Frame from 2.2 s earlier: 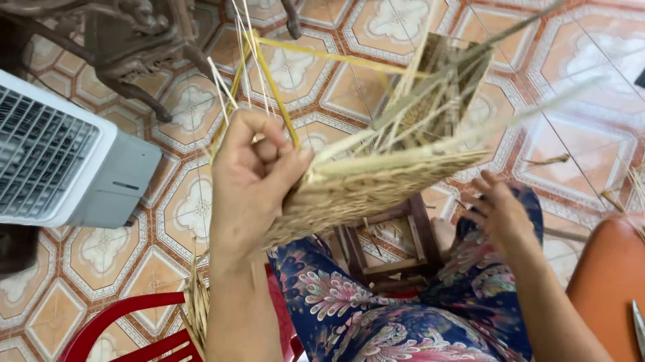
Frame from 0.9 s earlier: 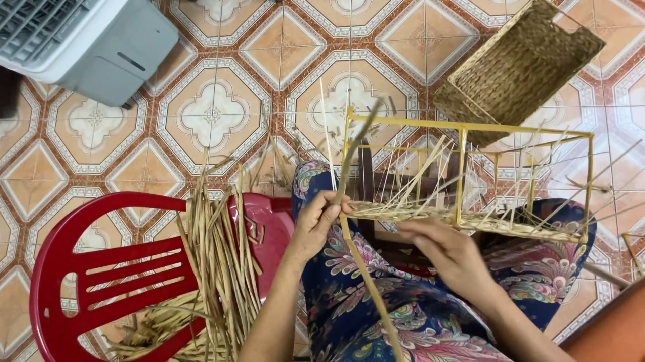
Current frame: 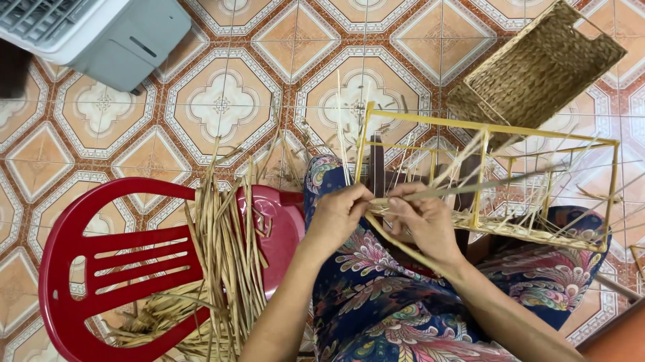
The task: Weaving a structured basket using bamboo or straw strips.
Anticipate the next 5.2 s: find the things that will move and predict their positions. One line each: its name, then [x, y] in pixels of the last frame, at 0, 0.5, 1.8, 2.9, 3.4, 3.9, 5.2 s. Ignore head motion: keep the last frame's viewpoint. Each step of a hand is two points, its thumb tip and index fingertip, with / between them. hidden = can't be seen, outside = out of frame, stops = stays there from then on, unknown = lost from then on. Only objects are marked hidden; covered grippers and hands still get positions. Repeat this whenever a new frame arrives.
long flat straw strip: hidden hidden hidden [313, 206] hidden hidden [391, 218]
left hand: [368, 205]/[370, 198] [360, 194]/[365, 192] [207, 223]/[201, 218] [298, 234]/[308, 232] [368, 223]/[369, 210] [369, 199]/[365, 193] [372, 202]/[372, 195]
right hand: [391, 206]/[388, 191] [415, 245]/[407, 234] [453, 267]/[440, 254] [448, 243]/[436, 222] unknown

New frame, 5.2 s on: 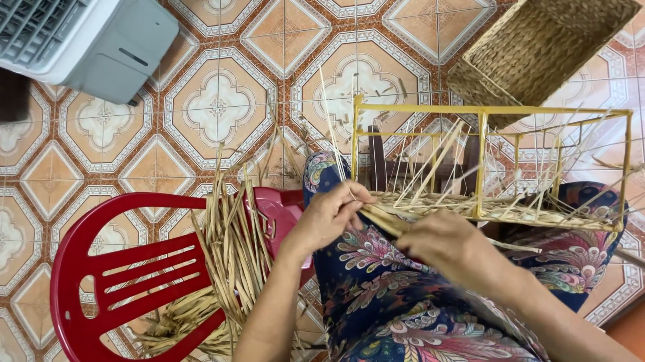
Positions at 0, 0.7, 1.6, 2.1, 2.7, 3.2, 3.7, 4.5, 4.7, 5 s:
long flat straw strip: [385, 219] [386, 110] [539, 171] [486, 277] [496, 222] hidden hidden hidden hidden hidden
left hand: [364, 204]/[363, 196] [366, 203]/[367, 202] [379, 201]/[377, 198] [388, 211]/[382, 200] [378, 197]/[372, 191] [390, 211]/[392, 202] [374, 196]/[376, 186] [374, 203]/[381, 194] [376, 214]/[374, 200] [396, 200]/[395, 196]
right hand: [416, 249]/[402, 240] [404, 227]/[391, 204] [402, 213]/[400, 197] [416, 229]/[413, 215] [460, 280]/[444, 257] [443, 226]/[443, 211] [410, 220]/[396, 209] [452, 236]/[451, 220] [441, 251]/[443, 225] [415, 253]/[415, 244]

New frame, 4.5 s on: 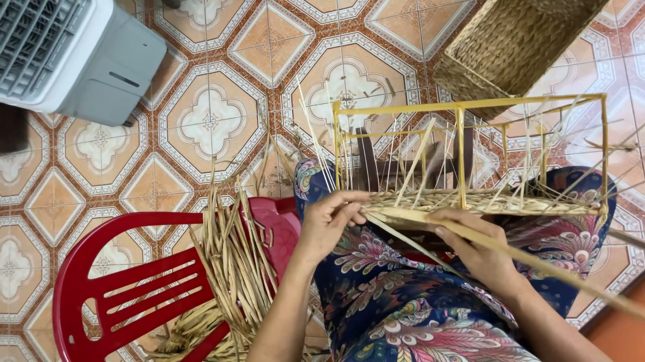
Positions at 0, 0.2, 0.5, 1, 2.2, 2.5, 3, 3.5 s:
left hand: [359, 206]/[364, 196] [360, 217]/[357, 203] [379, 202]/[379, 198] [391, 214]/[391, 208] [389, 214]/[386, 200] [391, 203]/[395, 195] [404, 222]/[404, 204] [393, 207]/[395, 201]
right hand: [439, 232]/[437, 217] [431, 249]/[431, 222] [404, 253]/[405, 243] [433, 240]/[420, 226] [414, 213]/[415, 203] [445, 232]/[443, 218] [462, 223]/[448, 208] [413, 219]/[405, 205]

